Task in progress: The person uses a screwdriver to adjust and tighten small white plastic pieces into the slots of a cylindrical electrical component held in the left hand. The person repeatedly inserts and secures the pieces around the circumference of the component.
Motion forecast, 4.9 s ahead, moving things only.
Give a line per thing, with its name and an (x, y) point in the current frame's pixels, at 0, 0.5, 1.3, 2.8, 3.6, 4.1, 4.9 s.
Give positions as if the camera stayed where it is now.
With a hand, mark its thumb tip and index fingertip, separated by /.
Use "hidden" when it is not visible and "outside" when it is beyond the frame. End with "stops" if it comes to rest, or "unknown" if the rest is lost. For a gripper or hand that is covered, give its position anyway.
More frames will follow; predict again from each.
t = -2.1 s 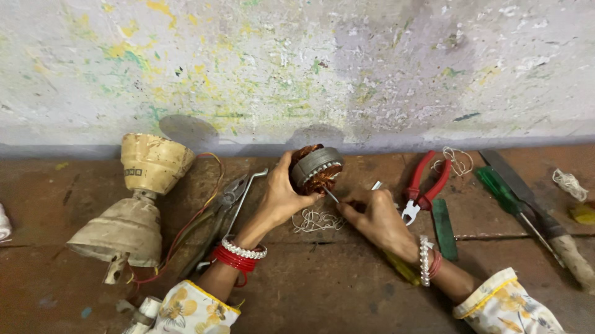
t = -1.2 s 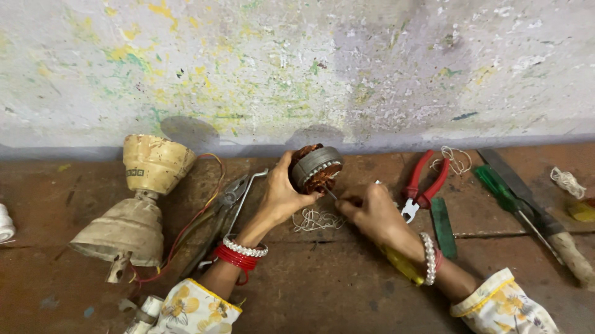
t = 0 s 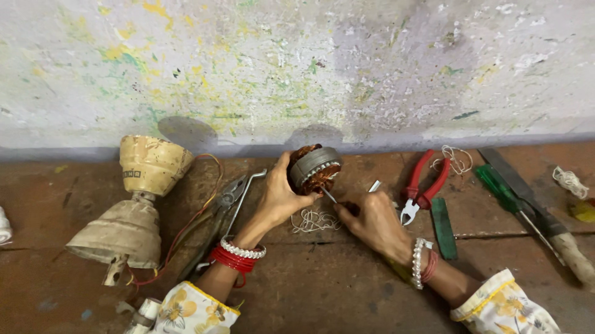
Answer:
yellow-handled screwdriver: (372, 238) (371, 238) (371, 240) (375, 262) stops
left hand: (319, 196)/(304, 157) (320, 195)/(303, 157) (317, 196)/(304, 158) (297, 176)/(295, 148) (317, 187)/(307, 159) (328, 200)/(318, 185) (321, 206)/(311, 196)
right hand: (345, 208)/(339, 193) (344, 207)/(339, 197) (342, 207)/(341, 204) (353, 202)/(348, 192) (349, 203)/(340, 189) (341, 196)/(335, 187) (343, 192)/(337, 184)

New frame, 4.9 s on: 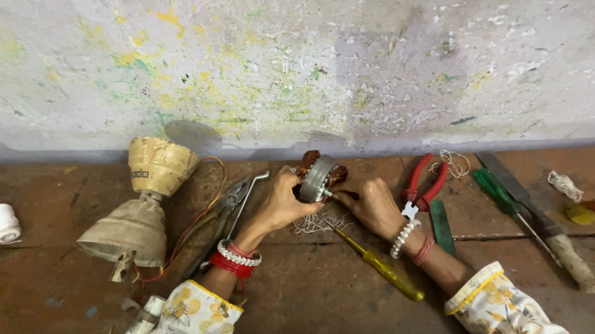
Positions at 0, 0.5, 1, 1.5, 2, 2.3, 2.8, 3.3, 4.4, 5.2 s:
yellow-handled screwdriver: (371, 258) (371, 258) (371, 258) (371, 258) (371, 258) (371, 258) (373, 257) (383, 218) (392, 211) (391, 212)
right hand: (341, 194)/(336, 187) (339, 190)/(340, 189) (340, 196)/(335, 190) (341, 191)/(336, 189) (338, 195)/(335, 185) (334, 195)/(335, 188) (337, 235)/(342, 221) (350, 202)/(347, 199) (355, 202)/(356, 192) (352, 201)/(350, 194)

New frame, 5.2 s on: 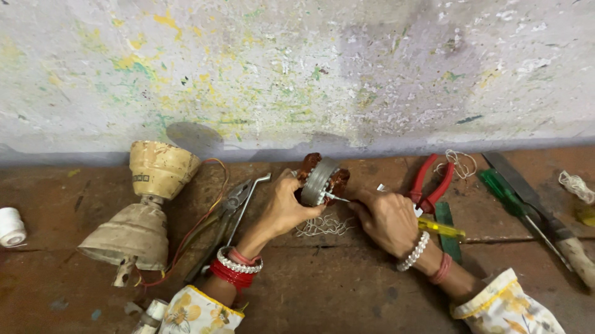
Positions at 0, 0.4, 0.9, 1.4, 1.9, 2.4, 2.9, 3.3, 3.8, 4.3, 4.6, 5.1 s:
small white plastic insert: (330, 196) (331, 195) (330, 194) (328, 192) (336, 195) (343, 197) (350, 199) (371, 198) (367, 196) hidden hidden hidden
left hand: (321, 209)/(310, 202) (323, 208)/(311, 195) (322, 210)/(308, 199) (322, 206)/(311, 194) (323, 208)/(308, 203) (326, 210)/(315, 199) (326, 207)/(314, 200) (326, 209)/(314, 195) (322, 208)/(318, 187) (314, 189)/(312, 174) (313, 192)/(309, 178) (310, 199)/(306, 180)
right hand: (356, 204)/(355, 196) (357, 204)/(354, 195) (359, 188)/(355, 183) (353, 221)/(356, 207) (335, 199)/(340, 191) (344, 196)/(344, 194) (369, 200)/(367, 195) (384, 190)/(381, 180) (386, 182)/(380, 174) (360, 229)/(362, 206) (354, 219)/(361, 206) (337, 231)/(330, 196)

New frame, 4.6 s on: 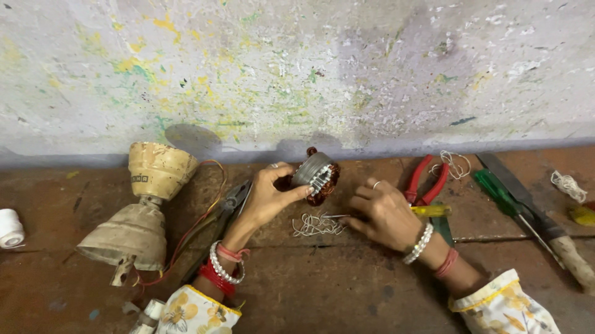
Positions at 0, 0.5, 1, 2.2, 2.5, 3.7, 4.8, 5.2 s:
left hand: (307, 192)/(304, 179) (304, 199)/(301, 180) (305, 204)/(303, 177) (307, 206)/(300, 181) (317, 208)/(307, 181) stops
right hand: (348, 219)/(354, 206) (331, 230)/(324, 196) (339, 221)/(338, 213) (348, 201)/(352, 199) (349, 201)/(349, 196) stops

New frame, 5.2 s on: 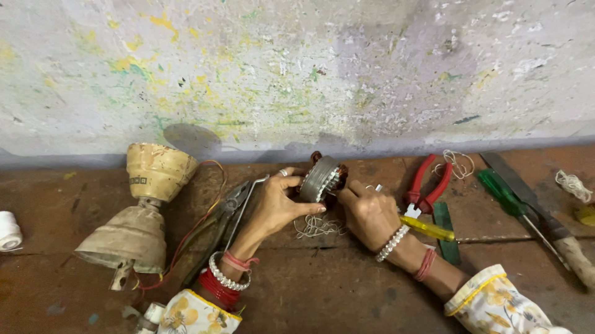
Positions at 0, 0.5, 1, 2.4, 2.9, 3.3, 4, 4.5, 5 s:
yellow-handled screwdriver: (391, 214) (397, 213) (397, 207) stops
left hand: (321, 211)/(312, 187) (317, 210)/(309, 180) (323, 207)/(313, 190) (311, 215)/(307, 165) (319, 213)/(307, 167) (313, 205)/(295, 164) (319, 209)/(299, 167) stops
right hand: (349, 202)/(347, 197) (350, 202)/(354, 200) (346, 210)/(347, 183) (359, 201)/(356, 174) (371, 194)/(357, 174) (365, 200)/(365, 188) (345, 205)/(340, 195) (339, 213)/(333, 206) (345, 210)/(330, 187)

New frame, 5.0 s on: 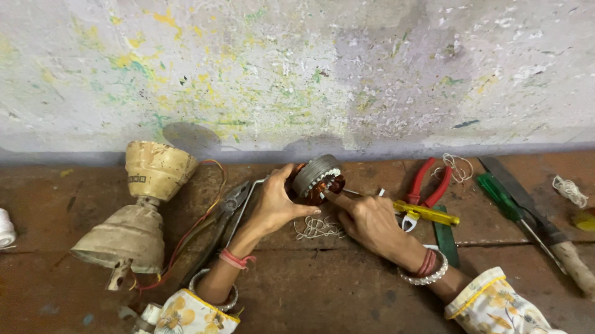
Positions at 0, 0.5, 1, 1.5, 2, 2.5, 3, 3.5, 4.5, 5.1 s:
small white plastic insert: (322, 196) (321, 196) (323, 195) (322, 195) (325, 193) (323, 194) (332, 190) (341, 185) (361, 200) (361, 200)
left hand: (319, 212)/(302, 168) (317, 211)/(301, 169) (320, 209)/(299, 165) (318, 210)/(301, 167) (317, 210)/(303, 169) (315, 209)/(299, 166) (319, 210)/(299, 164) (317, 208)/(302, 166) (291, 182)/(295, 154) (293, 179)/(296, 159)
right hand: (344, 211)/(331, 188) (339, 211)/(328, 193) (335, 198)/(331, 190) (331, 202)/(331, 191) (333, 193)/(332, 188) (331, 202)/(332, 192) (333, 194)/(337, 197) (354, 191)/(359, 193) (394, 189)/(390, 182) (369, 201)/(370, 186)

